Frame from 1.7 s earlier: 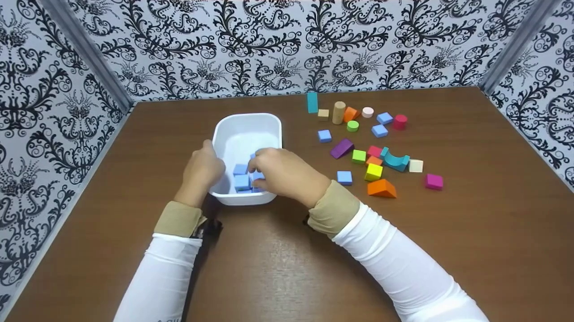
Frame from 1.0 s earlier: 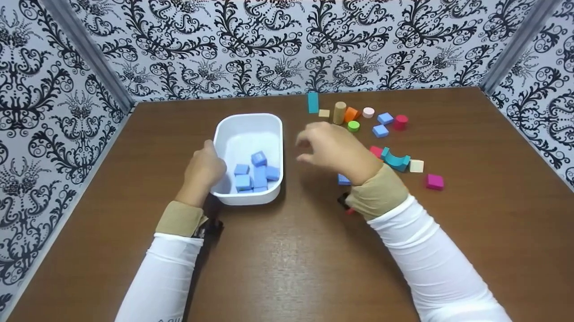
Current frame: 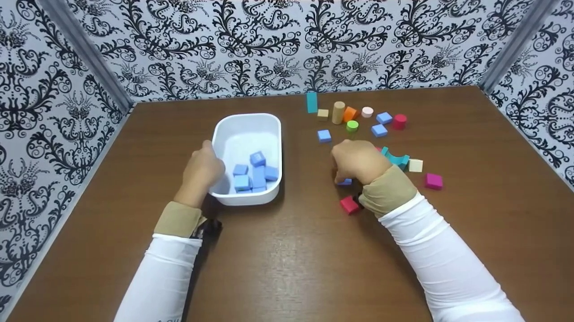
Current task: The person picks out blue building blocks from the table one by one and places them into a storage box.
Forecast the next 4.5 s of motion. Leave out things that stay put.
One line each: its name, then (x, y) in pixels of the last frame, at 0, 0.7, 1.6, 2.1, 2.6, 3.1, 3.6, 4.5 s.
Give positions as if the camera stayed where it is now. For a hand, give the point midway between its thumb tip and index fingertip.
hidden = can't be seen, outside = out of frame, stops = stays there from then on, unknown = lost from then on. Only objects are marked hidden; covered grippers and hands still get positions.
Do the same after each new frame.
blue square block: (345, 181) (346, 180) (334, 155) (324, 144) (297, 143) (268, 142) (252, 160) (250, 168)
right hand: (340, 180) (340, 181) (334, 158) (324, 148) (294, 147) (265, 149) (247, 166) (247, 173)

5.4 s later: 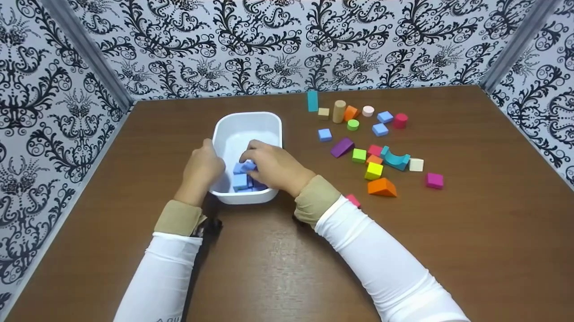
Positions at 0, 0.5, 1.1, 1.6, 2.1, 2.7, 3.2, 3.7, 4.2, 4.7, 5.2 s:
blue square block: (380, 130) (380, 130) (380, 130) (380, 130) (378, 130) (383, 132) (389, 133) (380, 115) (350, 116) (327, 122) (286, 132)
right hand: (246, 171) (249, 159) (316, 118) (378, 123) (371, 135) (377, 139) (388, 135) (376, 119) (345, 123) (322, 128) (280, 139)

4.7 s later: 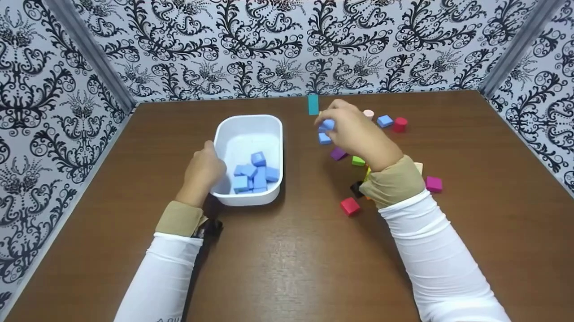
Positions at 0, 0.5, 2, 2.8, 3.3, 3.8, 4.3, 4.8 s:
blue square block: (327, 125) (287, 135) (259, 178) (258, 182) stops
right hand: (323, 131) (281, 141) (257, 184) (253, 176) (276, 142) (318, 130) (318, 141) (320, 149)

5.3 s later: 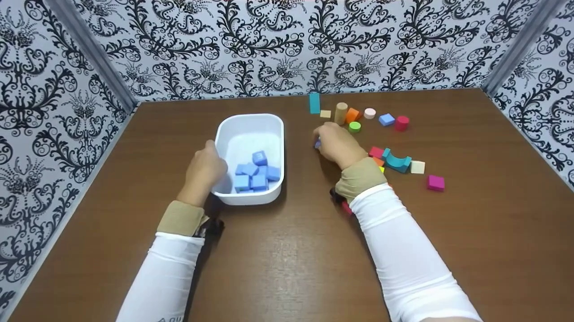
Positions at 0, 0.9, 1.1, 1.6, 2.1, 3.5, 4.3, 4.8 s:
blue square block: (318, 144) (302, 130) (295, 131) (275, 143) (263, 160) (262, 166) stops
right hand: (319, 145) (301, 132) (291, 133) (273, 146) (263, 164) (264, 167) (278, 139) (319, 117)

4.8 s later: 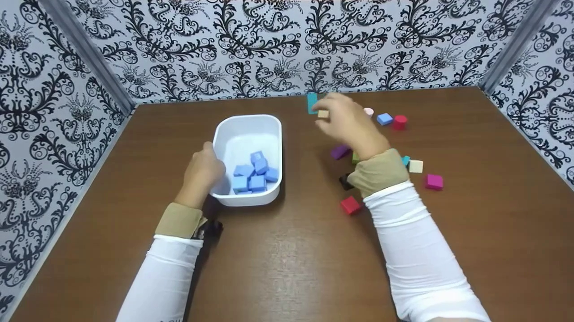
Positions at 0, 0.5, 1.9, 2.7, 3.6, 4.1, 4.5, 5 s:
blue square block: (385, 119) hidden (378, 131) (374, 125) (317, 141) (280, 147) (254, 151) (244, 160)
right hand: (316, 117) (369, 115) (377, 134) (368, 131) (313, 149) (276, 156) (250, 158) (240, 165)

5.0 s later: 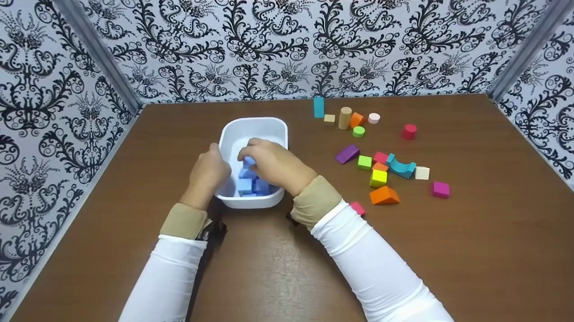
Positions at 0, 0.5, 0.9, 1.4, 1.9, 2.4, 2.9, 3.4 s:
blue square block: (249, 162) (246, 167) (246, 168) (244, 168) (237, 165) stops
right hand: (245, 167) (242, 171) (244, 171) (245, 170) (249, 165) (289, 141) (341, 128) (361, 120)

